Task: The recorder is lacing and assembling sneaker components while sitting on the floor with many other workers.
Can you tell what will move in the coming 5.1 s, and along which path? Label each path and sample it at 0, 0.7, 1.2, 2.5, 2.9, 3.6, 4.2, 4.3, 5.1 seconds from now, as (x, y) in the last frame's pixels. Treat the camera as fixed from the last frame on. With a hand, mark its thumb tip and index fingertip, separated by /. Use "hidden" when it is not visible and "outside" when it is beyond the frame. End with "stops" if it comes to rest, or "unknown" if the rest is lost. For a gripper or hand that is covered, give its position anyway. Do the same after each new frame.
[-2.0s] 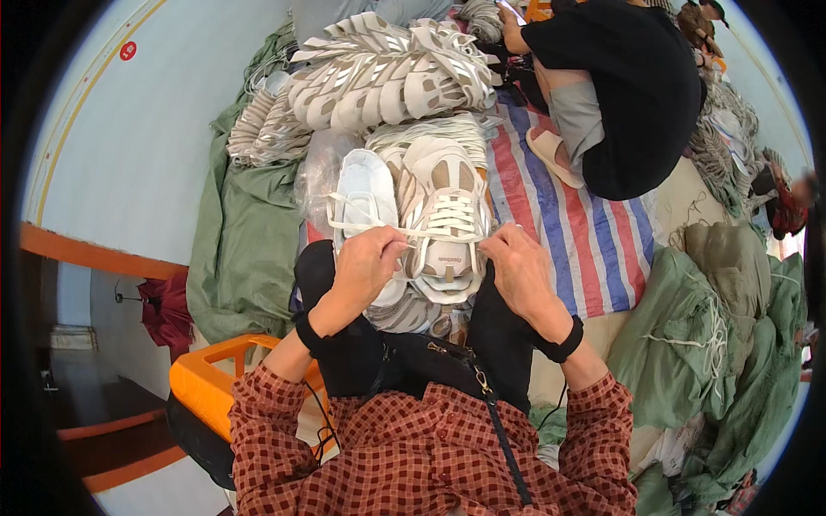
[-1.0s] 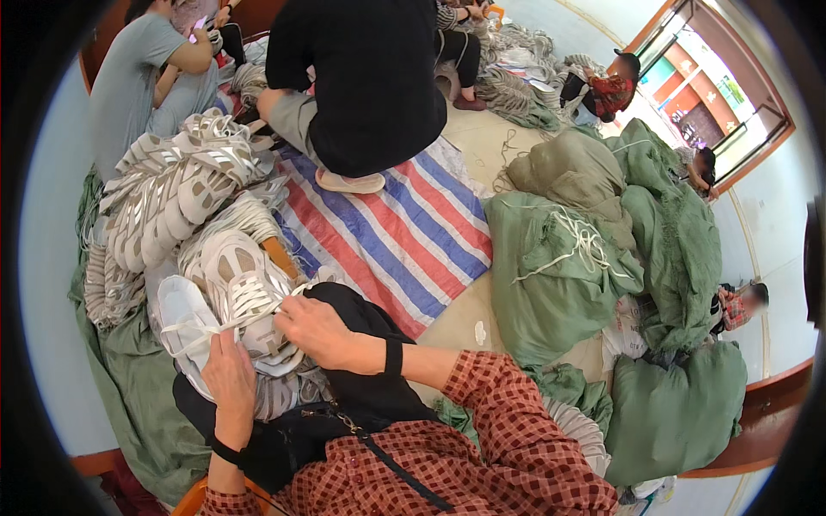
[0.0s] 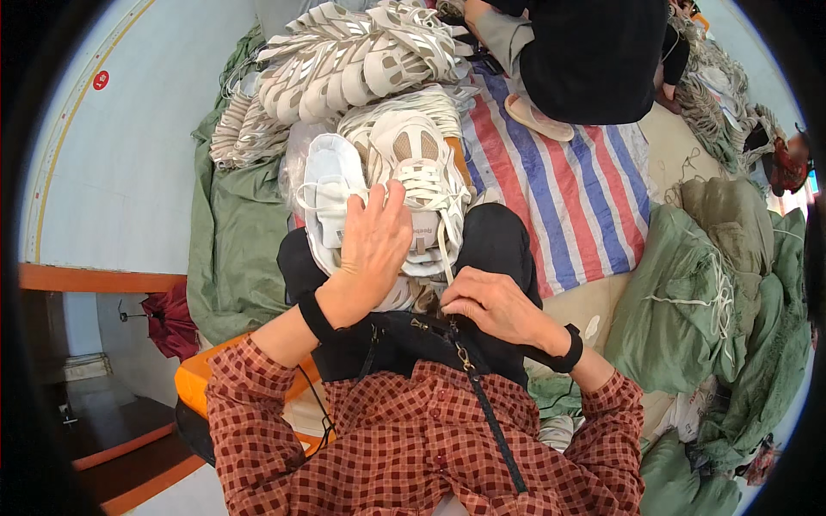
left hand: (392, 234)/(392, 214) (408, 205)/(409, 200) (402, 214)/(409, 200) (426, 253)/(430, 233) (454, 279)/(448, 289) (473, 407)/(461, 397) (386, 214)/(379, 209) (390, 210)/(385, 205) (316, 177)/(332, 168)
right hand: (450, 309)/(452, 304) (437, 253)/(422, 259) (436, 264)/(430, 260) (477, 237)/(476, 228) (468, 203)/(477, 197) (460, 193)/(456, 192) (403, 270)/(401, 285) (412, 275)/(416, 291) (544, 272)/(538, 273)

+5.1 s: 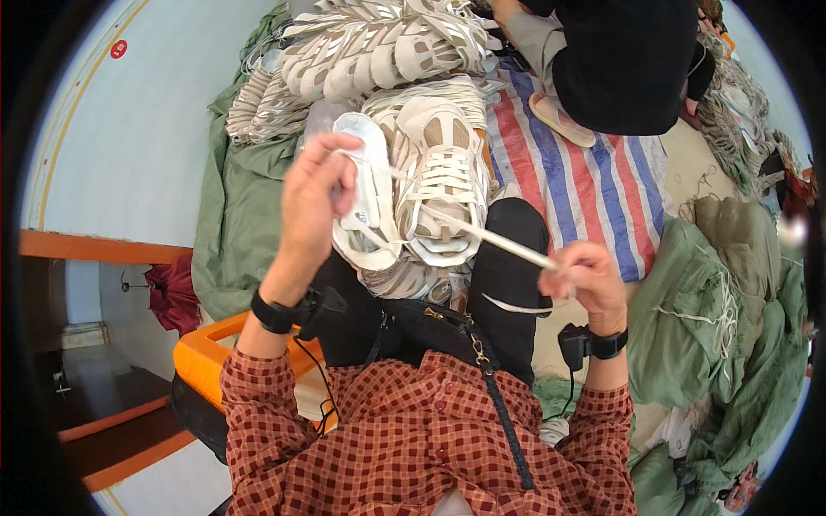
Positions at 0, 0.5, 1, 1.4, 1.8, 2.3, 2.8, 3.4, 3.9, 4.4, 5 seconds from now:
beige and white sneaker upper: (443, 181) (443, 181) (441, 181) (445, 181) (440, 182) (426, 176) (428, 183) (440, 184) (439, 175) (442, 183) (443, 184)
flat white shoelace: (444, 192) (438, 196) (442, 190) (445, 186) (442, 187) (428, 183) (443, 195) (441, 191) (451, 181) (442, 191) (443, 188)
left hand: (338, 157)/(356, 148) (233, 131)/(235, 119) (393, 221)/(395, 215) (399, 209)/(400, 208) (413, 219)/(407, 213) (380, 219)/(384, 188) (377, 221)/(392, 202) (438, 311)/(440, 306) (431, 207)/(438, 194) (397, 206)/(400, 188) (388, 273)/(386, 264)
right hand: (563, 272)/(557, 273) (644, 208)/(637, 204) (494, 226)/(491, 224) (486, 217)/(488, 220) (467, 230)/(477, 217) (461, 239)/(460, 231) (414, 365)/(418, 350) (486, 274)/(484, 271) (441, 257)/(439, 256) (429, 295)/(449, 298) (491, 175)/(492, 165)

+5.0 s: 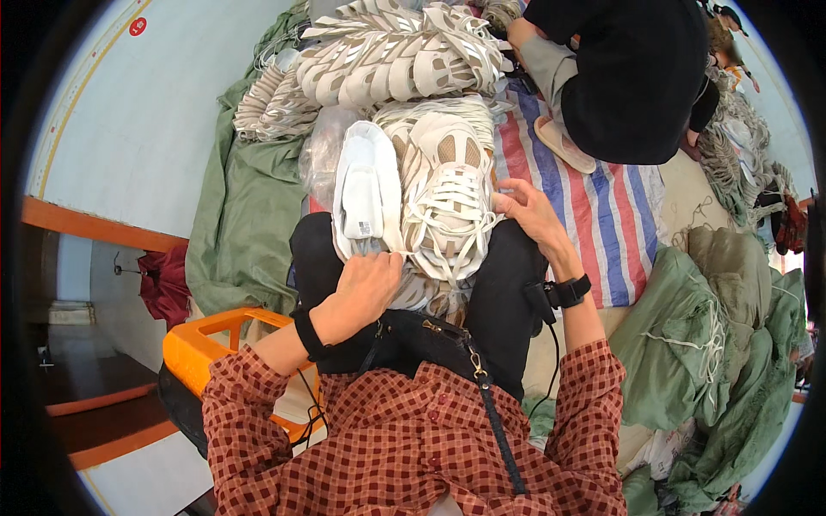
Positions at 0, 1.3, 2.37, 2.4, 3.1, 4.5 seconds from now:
beige and white sneaker upper: (450, 199) (370, 215) (361, 187) (362, 187) (358, 193) (367, 186)
flat white shoelace: (450, 203) (424, 208) hidden hidden hidden hidden
left hand: (389, 281)/(388, 273) (411, 276)/(404, 264) (337, 243)/(342, 227) (335, 245)/(341, 230) (421, 211)/(414, 194) (395, 246)/(397, 209)
right hand: (497, 194)/(498, 184) (457, 128)/(454, 128) (488, 236)/(478, 218) (485, 238)/(476, 220) (486, 227)/(499, 200) (476, 104)/(473, 103)

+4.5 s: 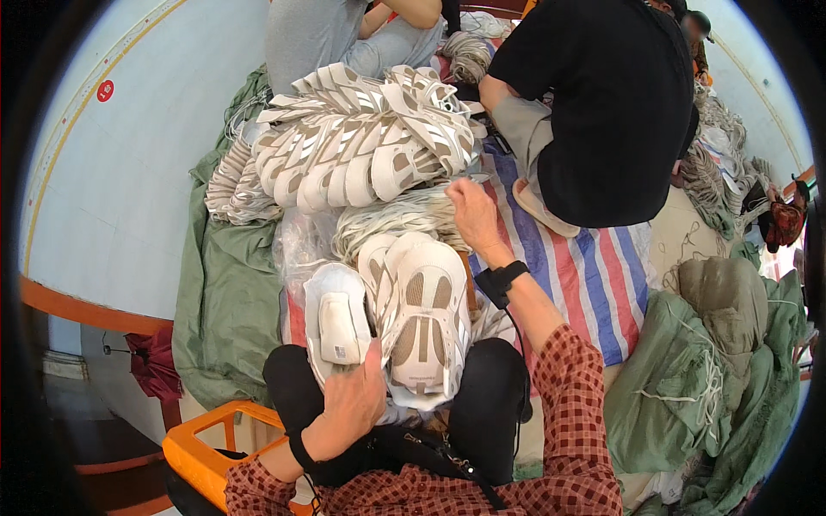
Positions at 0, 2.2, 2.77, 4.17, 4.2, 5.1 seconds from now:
flat white shoelace: (439, 193) (439, 440) (435, 303) (437, 292) (437, 293) (422, 297)
left hand: (374, 377)/(372, 342) (68, 311)/(72, 274) (411, 337)/(404, 300) (424, 296)/(409, 265) (424, 296)/(409, 265) (422, 302)/(410, 273)
right hand: (450, 198)/(447, 197) (618, 409)/(606, 396) (466, 325)/(465, 317) (456, 298)/(463, 296) (457, 296)/(464, 293) (428, 302)/(430, 292)

